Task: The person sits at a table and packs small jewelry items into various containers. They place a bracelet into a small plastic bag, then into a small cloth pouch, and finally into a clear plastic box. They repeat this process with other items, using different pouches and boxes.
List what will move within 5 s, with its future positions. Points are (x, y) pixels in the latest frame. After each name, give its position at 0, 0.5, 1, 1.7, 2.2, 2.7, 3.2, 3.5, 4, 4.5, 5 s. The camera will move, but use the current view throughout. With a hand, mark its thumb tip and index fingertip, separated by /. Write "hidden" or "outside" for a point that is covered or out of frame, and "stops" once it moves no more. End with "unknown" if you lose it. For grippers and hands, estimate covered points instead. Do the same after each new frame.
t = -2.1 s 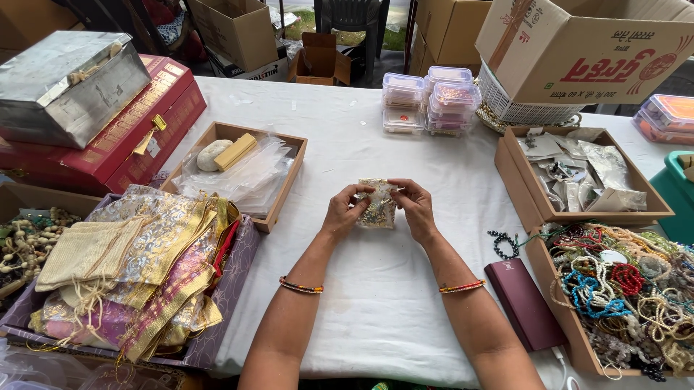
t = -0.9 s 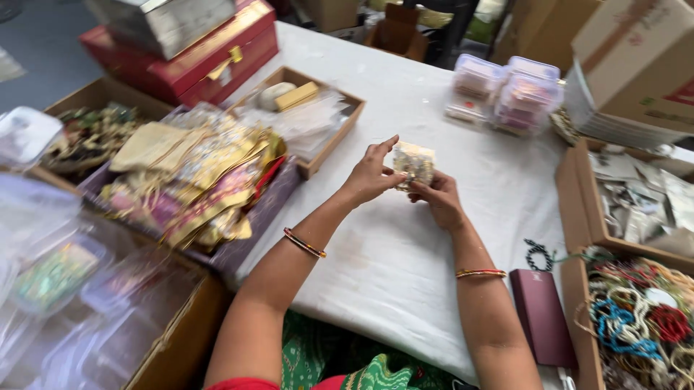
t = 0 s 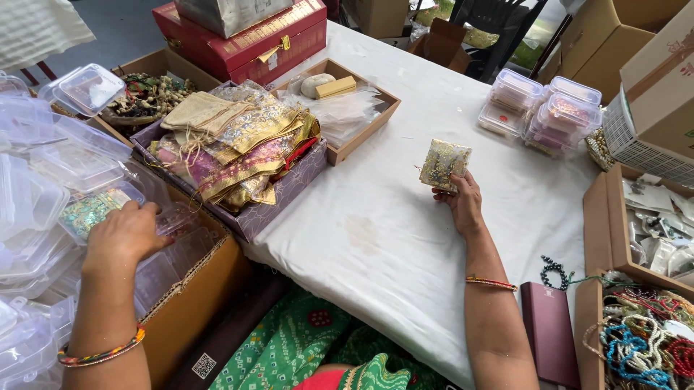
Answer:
clear packet of gold jewelry: (445, 165) (443, 165) (442, 166) (461, 160) (477, 162) (498, 163) (458, 159) (491, 164) (441, 173) (434, 195) (429, 198)
small clear plastic box with red sticker: (89, 89) (89, 89) (89, 89) (198, 62) (459, 195) (438, 189) (428, 174) (440, 184) (433, 194) stops
left hand: (172, 242)/(153, 215) (109, 184)/(97, 136) (115, 161)/(136, 126) (200, 74)/(194, 60) (461, 206)/(479, 189) (422, 203)/(437, 173) (427, 175)/(408, 157) (429, 199)/(429, 169) (415, 211)/(430, 150) (413, 223)/(434, 164) (432, 190)/(424, 182)
right hand: (453, 175)/(447, 167) (450, 174)/(444, 167) (449, 175)/(443, 168) (467, 171)/(461, 164) (477, 177)/(475, 169) (500, 173)/(496, 167) (446, 182)/(456, 168) (483, 177)/(487, 170) (457, 180)/(459, 171) (444, 187)/(438, 182) (445, 192)/(447, 188)

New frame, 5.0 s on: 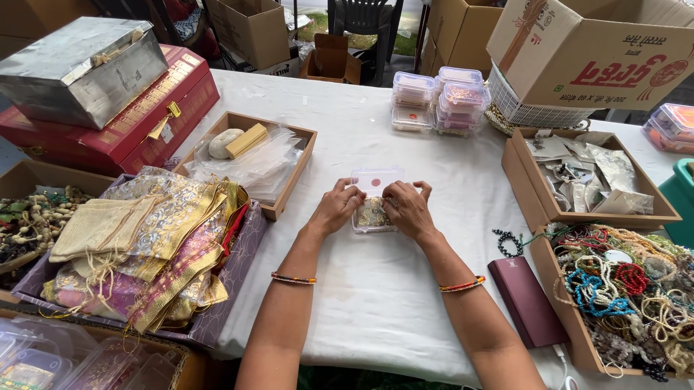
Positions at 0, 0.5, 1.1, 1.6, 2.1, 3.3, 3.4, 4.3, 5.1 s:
left hand: (373, 206)/(363, 199) (366, 209)/(358, 205) (360, 210)/(357, 208) (380, 238)/(374, 197) (363, 201)/(356, 185) (368, 213)/(365, 188) (368, 210)/(362, 198) (361, 205)/(361, 201) (360, 199)/(366, 196)
right hand: (385, 203)/(385, 199) (386, 209)/(384, 206) (379, 209)/(387, 195) (398, 204)/(386, 195) (387, 196)/(401, 187) (373, 215)/(381, 199) (377, 210)/(384, 198) (383, 206)/(382, 199) (383, 201)/(383, 201)

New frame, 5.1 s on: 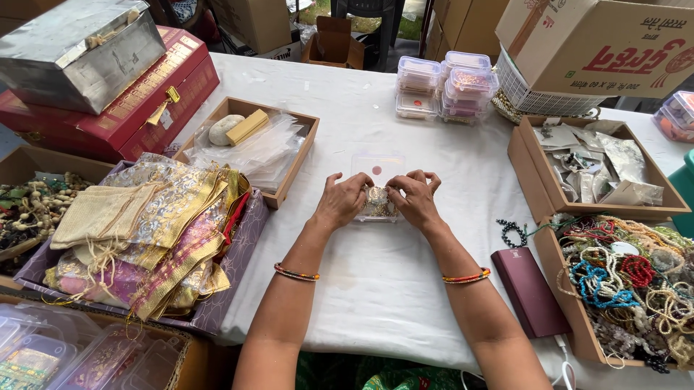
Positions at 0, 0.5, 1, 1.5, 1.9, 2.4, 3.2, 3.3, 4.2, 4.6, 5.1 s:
clear packet of gold jewelry: (377, 203) (376, 205) (375, 206) (378, 208) (381, 213) (377, 201) (376, 199) (376, 199) (378, 187) (380, 188) (413, 99)
small clear plastic box with red sticker: (377, 203) (377, 203) (377, 203) (377, 204) (384, 209) (378, 198) (376, 195) (376, 196) (379, 186) (380, 187) (413, 99)
left hand: (364, 188)/(370, 185) (368, 192)/(366, 189) (363, 200)/(362, 202) (364, 202)/(354, 205) (375, 211)/(383, 184) (376, 216)/(370, 180) (373, 196)/(370, 174) (373, 196)/(373, 176) (369, 186)/(368, 175) (370, 184)/(368, 179) (401, 217)/(396, 189)
right hand: (387, 190)/(387, 191) (386, 198)/(387, 194) (385, 202)/(390, 200) (384, 202)/(406, 163) (391, 213)/(394, 191) (379, 216)/(378, 185) (384, 197)/(383, 176) (385, 197)/(385, 179) (388, 195)/(389, 174) (388, 196)/(390, 177) (433, 126)/(437, 109)

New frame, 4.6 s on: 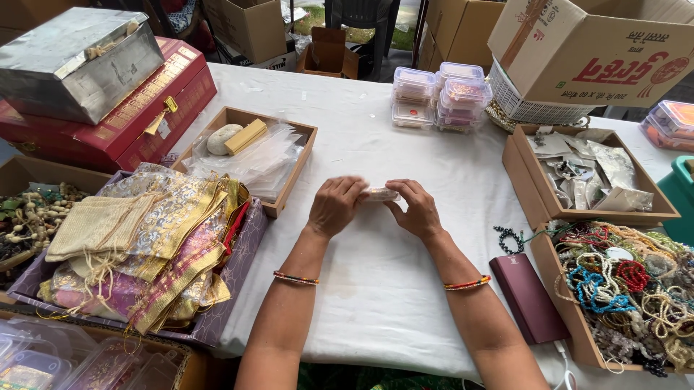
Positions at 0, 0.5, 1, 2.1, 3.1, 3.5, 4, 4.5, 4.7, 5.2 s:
clear packet of gold jewelry: (378, 196) (405, 103) (393, 82) (440, 126) stops
small clear plastic box with red sticker: (378, 195) (408, 108) (398, 89) (440, 124) stops
left hand: (367, 192)/(364, 187) (397, 224)/(392, 196) (397, 227)/(394, 196) (394, 223)/(388, 192) (388, 200)/(380, 168) (394, 198)/(389, 194) (389, 197)/(387, 201) (380, 189)/(379, 194) (390, 204)/(389, 200) (392, 204)/(393, 197)
right hand: (385, 203)/(386, 185) (427, 135)/(430, 118) (424, 108)/(421, 108) (611, 163)/(590, 154) (407, 192)/(410, 177) (401, 191)/(401, 186) (403, 189)/(401, 181) (404, 198)/(403, 197) (416, 187)/(414, 192) (411, 192)/(407, 190)

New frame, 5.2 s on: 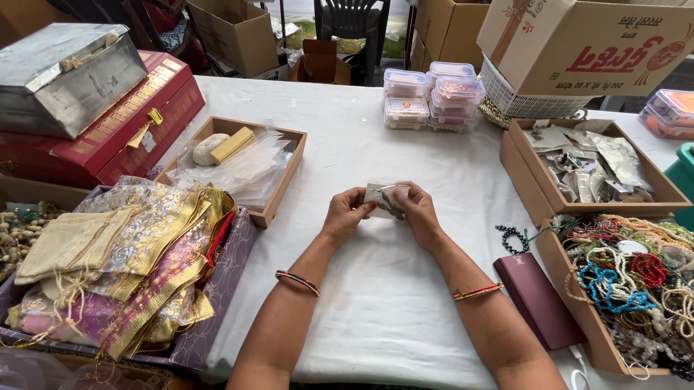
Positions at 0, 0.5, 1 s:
right hand: (394, 191)/(391, 189) (388, 195)/(385, 194) (400, 193)/(413, 172)

